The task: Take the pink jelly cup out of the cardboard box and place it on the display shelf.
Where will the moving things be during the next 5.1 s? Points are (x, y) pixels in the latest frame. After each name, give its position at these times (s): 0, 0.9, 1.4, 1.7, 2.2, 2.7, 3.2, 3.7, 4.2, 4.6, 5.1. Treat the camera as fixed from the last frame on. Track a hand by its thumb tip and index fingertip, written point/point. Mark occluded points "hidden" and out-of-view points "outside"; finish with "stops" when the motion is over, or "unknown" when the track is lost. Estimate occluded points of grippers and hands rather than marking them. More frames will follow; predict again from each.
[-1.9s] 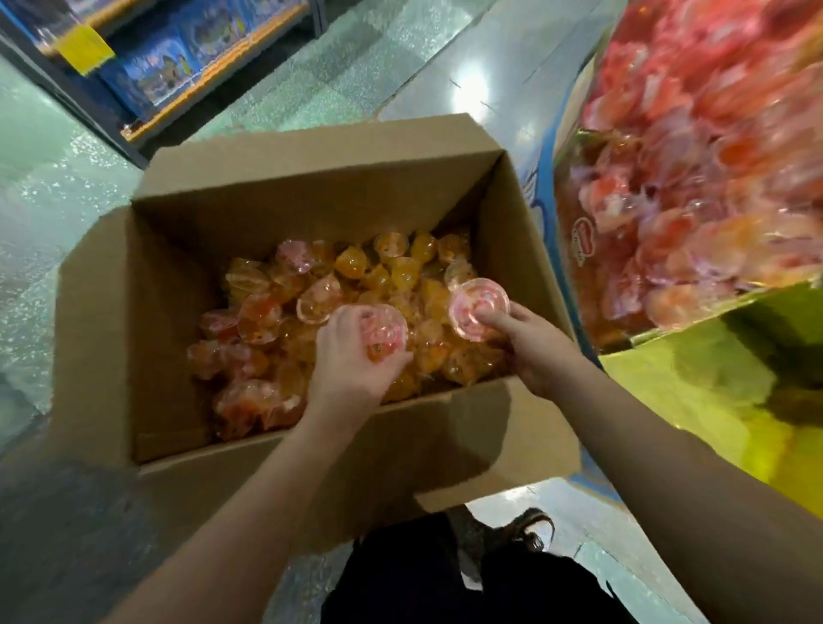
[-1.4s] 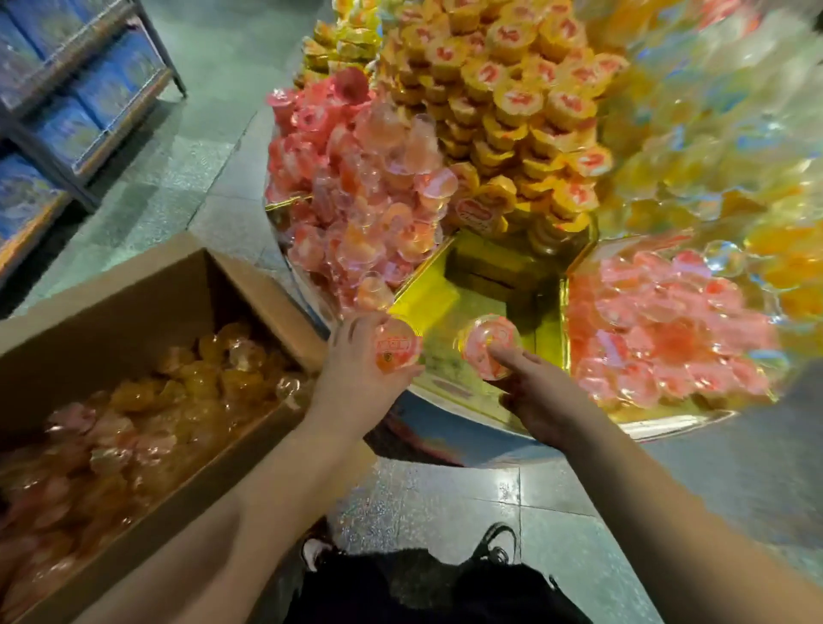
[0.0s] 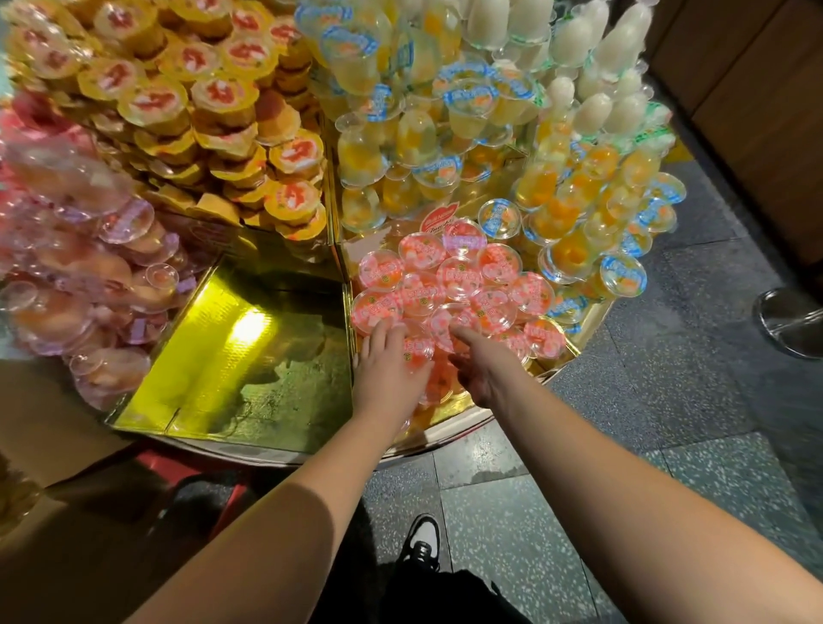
pink jelly cup: hidden hidden hidden hidden hidden hidden hidden outside outside outside (390, 457)
pink jelly cup: outside outside outside outside outside outside outside outside outside outside (482, 441)
left hand: (430, 356)/(406, 327) (438, 370)/(408, 328) (244, 367)/(234, 362) outside outside outside outside outside outside outside (432, 473)/(382, 414)
right hand: (446, 326)/(457, 327) (446, 322)/(458, 346) (385, 313)/(402, 323) (24, 442)/(69, 418) outside outside outside outside outside outside (453, 471)/(477, 413)

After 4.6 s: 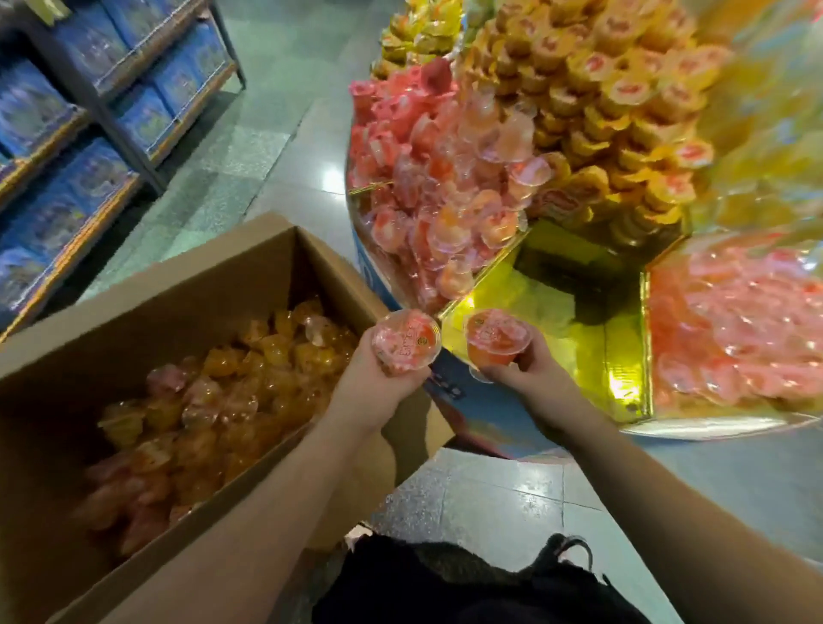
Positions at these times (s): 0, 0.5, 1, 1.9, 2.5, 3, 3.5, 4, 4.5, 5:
pink jelly cup: (405, 342) outside outside outside stops
pink jelly cup: (496, 338) outside outside outside outside stops
left hand: (430, 370)/(398, 325) outside/(765, 380) outside outside/(791, 362) outside/(786, 368) (821, 412)/(783, 376) (689, 403)/(658, 381) (277, 448)/(262, 436) (124, 499)/(118, 503) (155, 529)/(127, 524)
right hand: (472, 370)/(493, 330) outside outside outside outside outside (773, 407)/(762, 395) (360, 420)/(366, 399) (217, 418)/(217, 399) (195, 402)/(224, 376)

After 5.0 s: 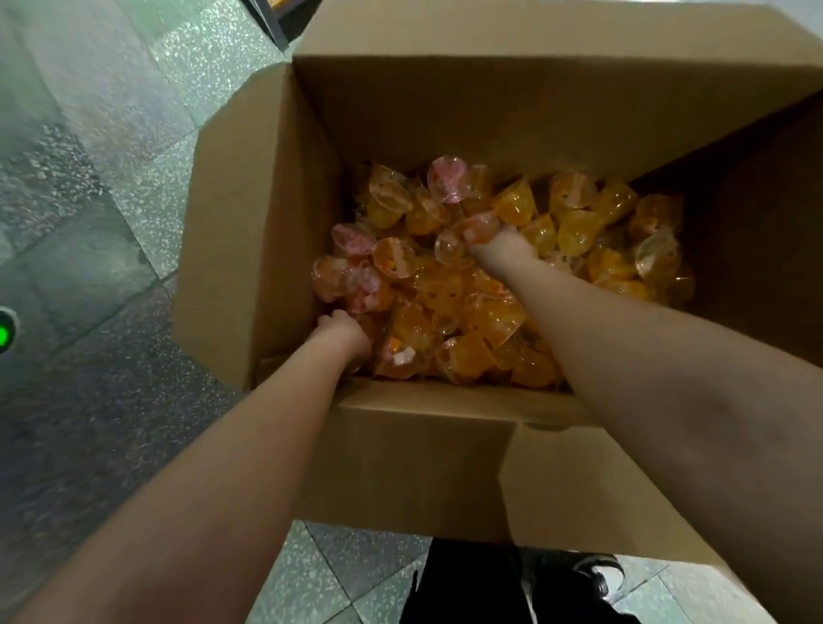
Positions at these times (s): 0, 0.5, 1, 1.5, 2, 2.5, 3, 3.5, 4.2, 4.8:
pink jelly cup: (360, 341) (356, 342) (408, 337) outside hidden hidden outside outside outside hidden
pink jelly cup: (480, 232) (476, 231) (562, 289) outside hidden hidden outside outside outside hidden
left hand: (361, 346)/(335, 314) (348, 347)/(334, 315) (415, 357)/(385, 301) outside unknown
right hand: (466, 240)/(504, 228) (468, 236)/(503, 222) (547, 306)/(578, 268) outside unknown

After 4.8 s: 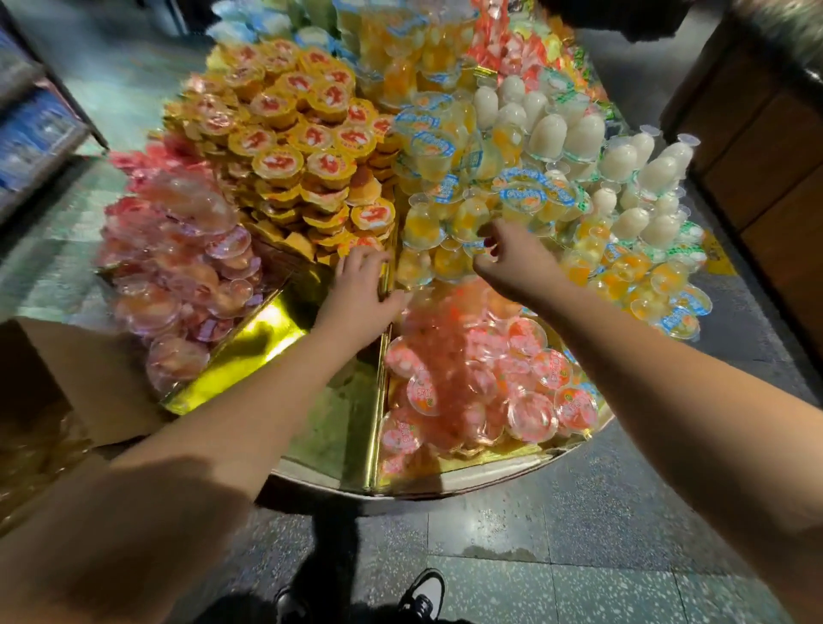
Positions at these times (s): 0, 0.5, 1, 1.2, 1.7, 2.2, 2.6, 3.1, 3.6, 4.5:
pink jelly cup: outside outside outside outside outside outside outside outside outside (307, 353)
pink jelly cup: outside outside outside outside outside outside outside outside outside (403, 377)
left hand: (402, 287)/(387, 258) outside outside outside outside outside outside outside outside (323, 360)/(297, 338)
right hand: (476, 257)/(481, 235) (20, 436)/(46, 418) outside outside outside outside outside outside outside (394, 405)/(428, 355)

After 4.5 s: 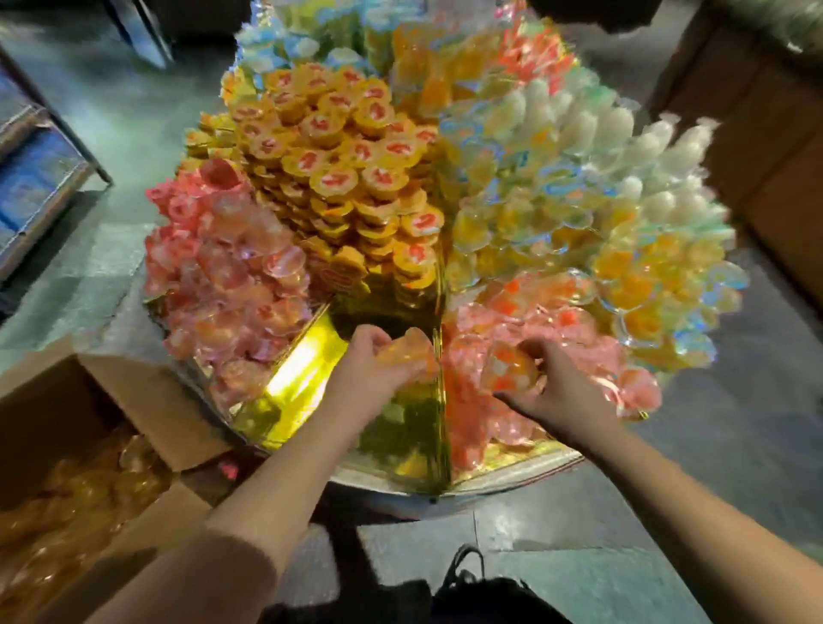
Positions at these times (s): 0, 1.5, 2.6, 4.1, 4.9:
pink jelly cup: (409, 355) (487, 307) hidden hidden hidden
pink jelly cup: (511, 369) (588, 312) hidden hidden hidden
left hand: (421, 361)/(392, 342) (499, 323)/(489, 273) (345, 290)/(324, 268) outside outside
right hand: (493, 398)/(515, 349) (582, 326)/(595, 280) (450, 258)/(452, 240) outside outside

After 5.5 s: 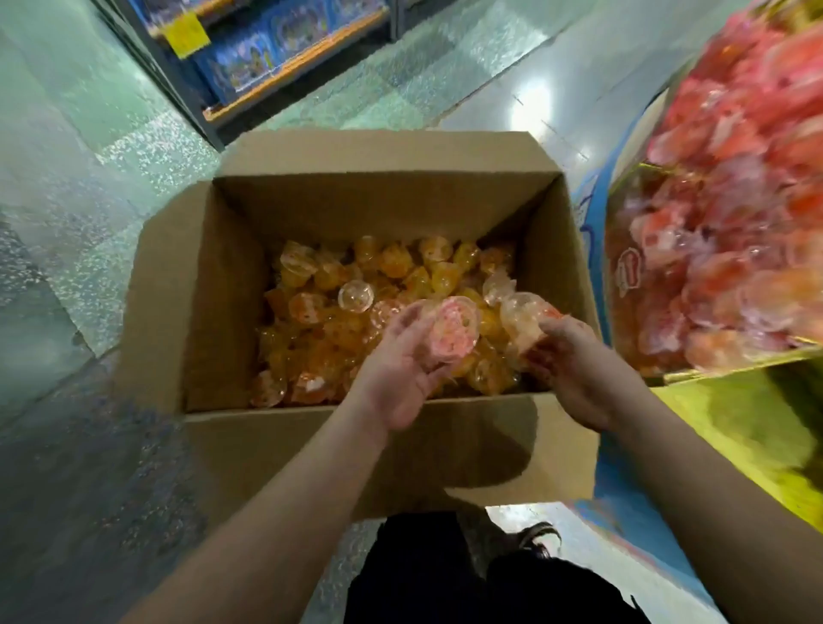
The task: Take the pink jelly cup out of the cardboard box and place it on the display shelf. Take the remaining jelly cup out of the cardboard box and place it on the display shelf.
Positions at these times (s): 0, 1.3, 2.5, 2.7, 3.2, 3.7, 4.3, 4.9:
pink jelly cup: (451, 329) outside outside outside hidden hidden hidden hidden
pink jelly cup: (529, 320) outside outside outside hidden hidden hidden hidden
left hand: (430, 321)/(429, 306) outside outside outside outside (472, 318)/(461, 300) (265, 358)/(268, 356) (288, 370)/(274, 349)
right hand: (536, 321)/(542, 315) outside outside outside outside (585, 334)/(580, 308) (379, 364)/(378, 352) (312, 386)/(315, 370)

